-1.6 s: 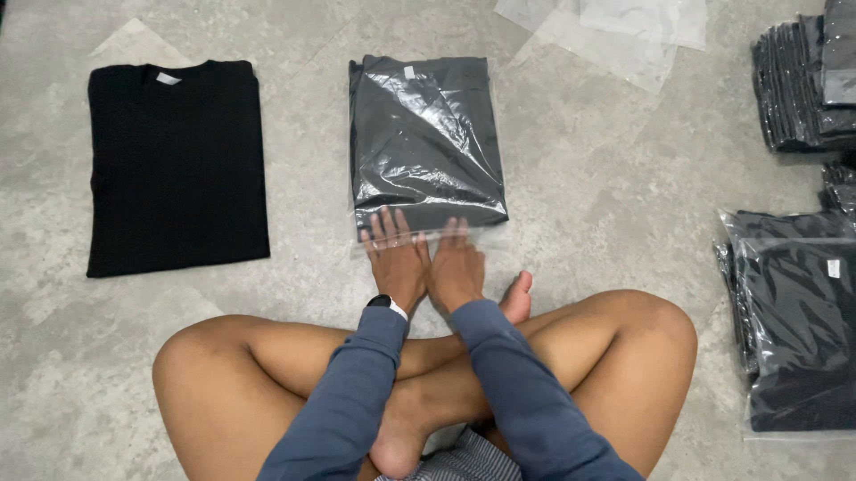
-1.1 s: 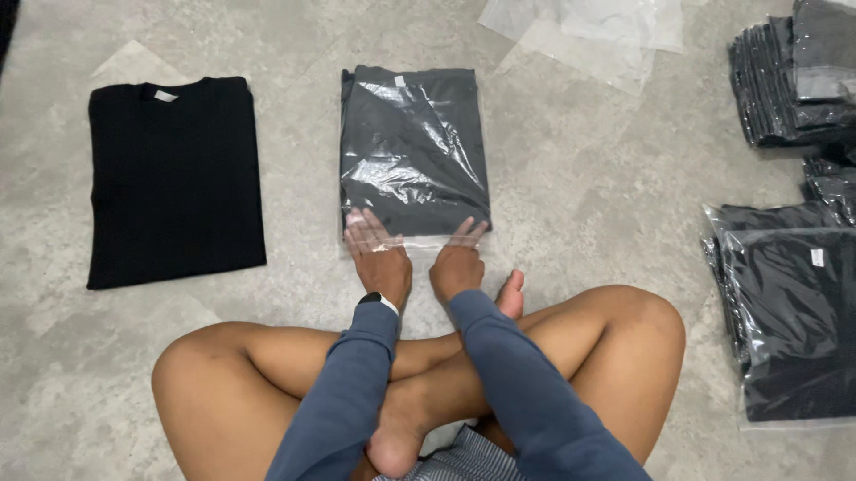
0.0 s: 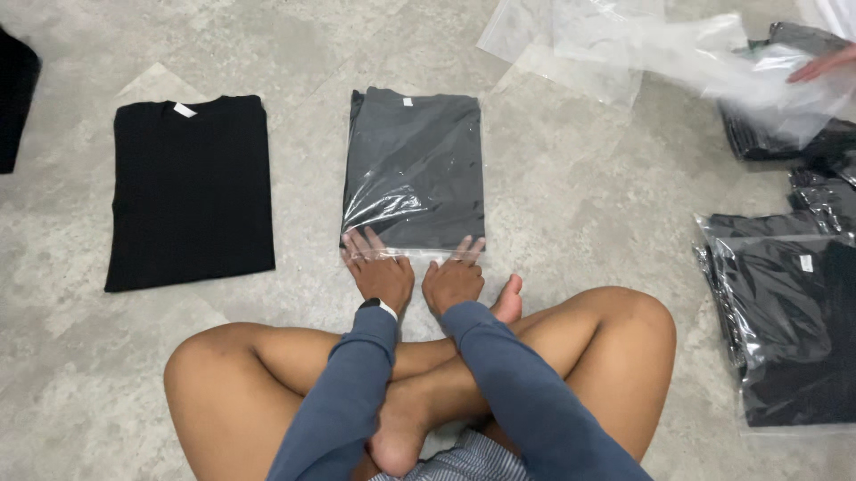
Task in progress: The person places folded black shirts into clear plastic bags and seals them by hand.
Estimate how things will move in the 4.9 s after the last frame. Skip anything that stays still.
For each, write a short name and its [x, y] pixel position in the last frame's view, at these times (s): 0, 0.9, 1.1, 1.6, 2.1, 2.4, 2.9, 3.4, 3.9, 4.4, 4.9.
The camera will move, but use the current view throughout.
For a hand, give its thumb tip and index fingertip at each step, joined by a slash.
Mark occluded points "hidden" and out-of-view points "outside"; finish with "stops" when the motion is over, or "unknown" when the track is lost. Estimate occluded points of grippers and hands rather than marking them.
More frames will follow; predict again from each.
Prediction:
left hand: [402, 263]/[366, 235] [350, 253]/[351, 258] [343, 260]/[344, 260] [334, 256]/[338, 261] [339, 261]/[340, 261] [337, 261]/[334, 262] [341, 257]/[333, 256] [340, 258]/[333, 258] [342, 260]/[335, 257] [346, 261]/[341, 260] [360, 259]/[351, 255]
right hand: [433, 269]/[470, 249] [490, 260]/[496, 264] [490, 262]/[496, 267] [480, 265]/[483, 267] [471, 259]/[470, 264] [469, 255]/[470, 258] [469, 257]/[470, 260] [470, 256]/[470, 260] [473, 255]/[474, 258] [476, 249]/[477, 254] [409, 247]/[406, 270]

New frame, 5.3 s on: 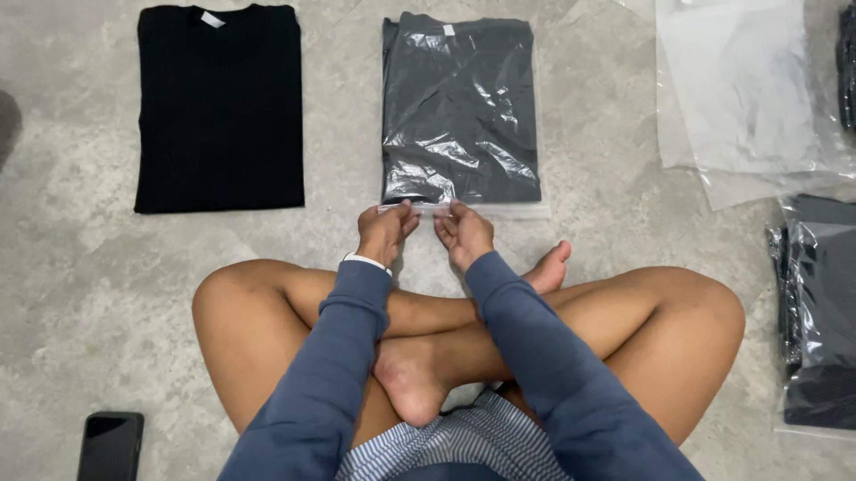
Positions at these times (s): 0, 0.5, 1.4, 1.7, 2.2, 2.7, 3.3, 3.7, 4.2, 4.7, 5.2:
left hand: [412, 208]/[401, 212] [410, 208]/[397, 212] [413, 211]/[400, 212] [409, 204]/[397, 211] [429, 203]/[428, 216] [428, 205]/[423, 218] [428, 204]/[424, 219] [429, 206]/[423, 218] [424, 202]/[425, 215] [435, 214]/[433, 213] [431, 216]/[430, 217]
right hand: [453, 208]/[453, 214] [458, 205]/[455, 216] [472, 208]/[467, 216] [476, 213]/[475, 216] [477, 207]/[476, 217] [478, 207]/[477, 218] [478, 207]/[478, 218] [477, 208]/[478, 220] [469, 208]/[471, 217] [461, 214]/[464, 214] [479, 214]/[477, 215]

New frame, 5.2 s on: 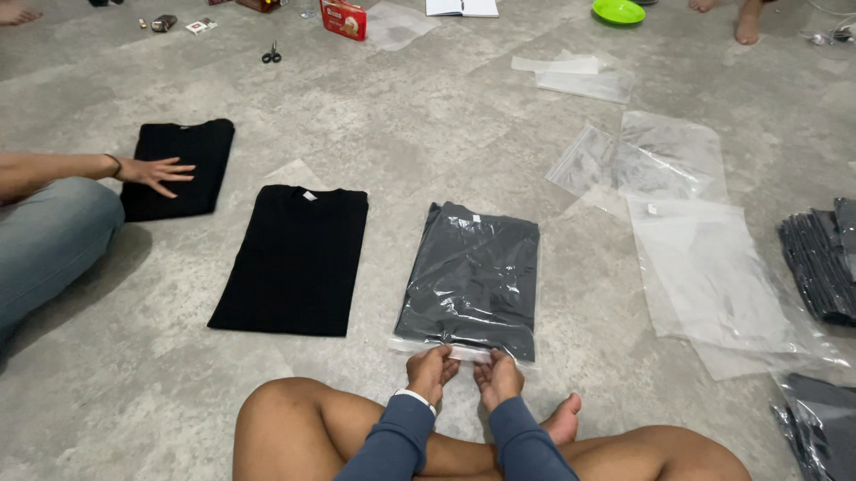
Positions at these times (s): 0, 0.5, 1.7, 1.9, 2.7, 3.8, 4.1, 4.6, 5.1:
black shirt packed in clear bag: [472, 281] [468, 291] [495, 338] [585, 402] outside outside stops
folded black shirt: [294, 259] [294, 259] [294, 259] [294, 259] [294, 259] [294, 259] [294, 259] [294, 259] [333, 292]
clear plastic zip bag: [702, 267] [702, 267] [702, 267] [702, 267] [702, 267] [578, 269] [534, 280] [547, 282] [557, 286]
left hand: [451, 354]/[450, 355] [440, 351]/[438, 352] [434, 348]/[423, 352] [473, 343]/[461, 343] outside [502, 434]/[469, 376] [449, 379]/[426, 362] [396, 376]/[358, 339] [297, 318]/[273, 332]
right hand: [493, 357]/[491, 358] [498, 355]/[501, 359] [596, 343]/[600, 338] [665, 329]/[677, 328] outside [535, 331]/[533, 320] [536, 339]/[546, 316] [500, 341]/[501, 311] [438, 348]/[452, 344]

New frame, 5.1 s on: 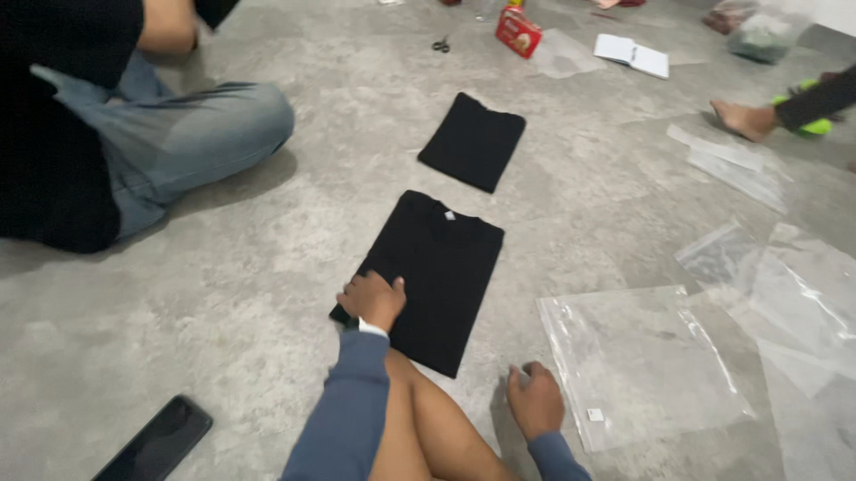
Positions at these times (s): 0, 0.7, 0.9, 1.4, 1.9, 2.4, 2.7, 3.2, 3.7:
folded black shirt: [425, 278] [439, 291] [445, 300] [572, 412] outside [581, 446] [575, 438] [539, 459] [547, 415]
clear plastic zip bag: [646, 366] [646, 366] [646, 366] [646, 366] [601, 344] [552, 323] [541, 310] [555, 320] [599, 370]
left hand: [402, 290]/[374, 292] [382, 297]/[358, 280] [418, 294]/[406, 273] outside/[634, 448] [567, 395]/[584, 391] [579, 364]/[569, 370] [596, 342]/[592, 350] [647, 392]/[637, 389] [637, 411]/[608, 363]
right hand: [515, 375]/[527, 378] [459, 298]/[481, 298] [460, 300]/[478, 278] [622, 429]/[624, 395] outside [656, 474]/[663, 438] [636, 476]/[647, 434] [606, 455]/[609, 419] [599, 419]/[613, 392]

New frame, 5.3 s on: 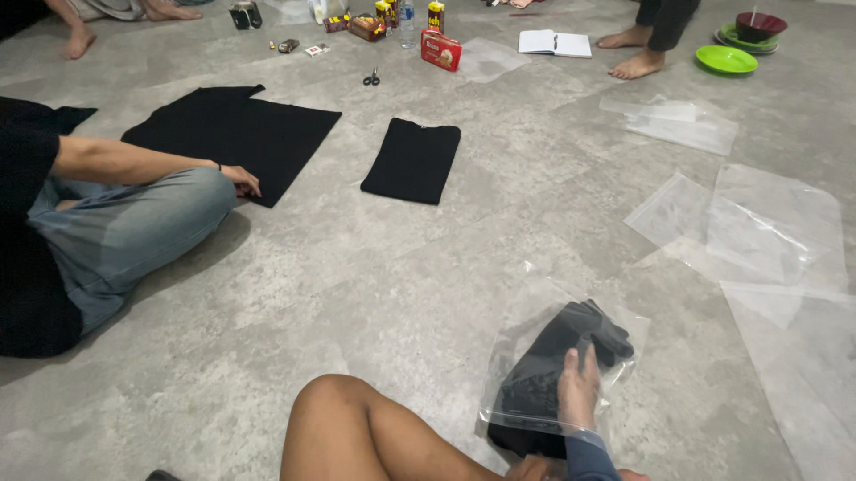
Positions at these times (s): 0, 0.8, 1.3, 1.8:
folded black shirt: [554, 378] [542, 374] [539, 375] [539, 368]
left hand: [564, 465]/[560, 435] [526, 444]/[529, 402] [525, 437]/[540, 395] [527, 403]/[535, 383]
right hand: [575, 355]/[592, 350] [563, 378]/[580, 369] [544, 399]/[566, 381] [540, 406]/[578, 381]

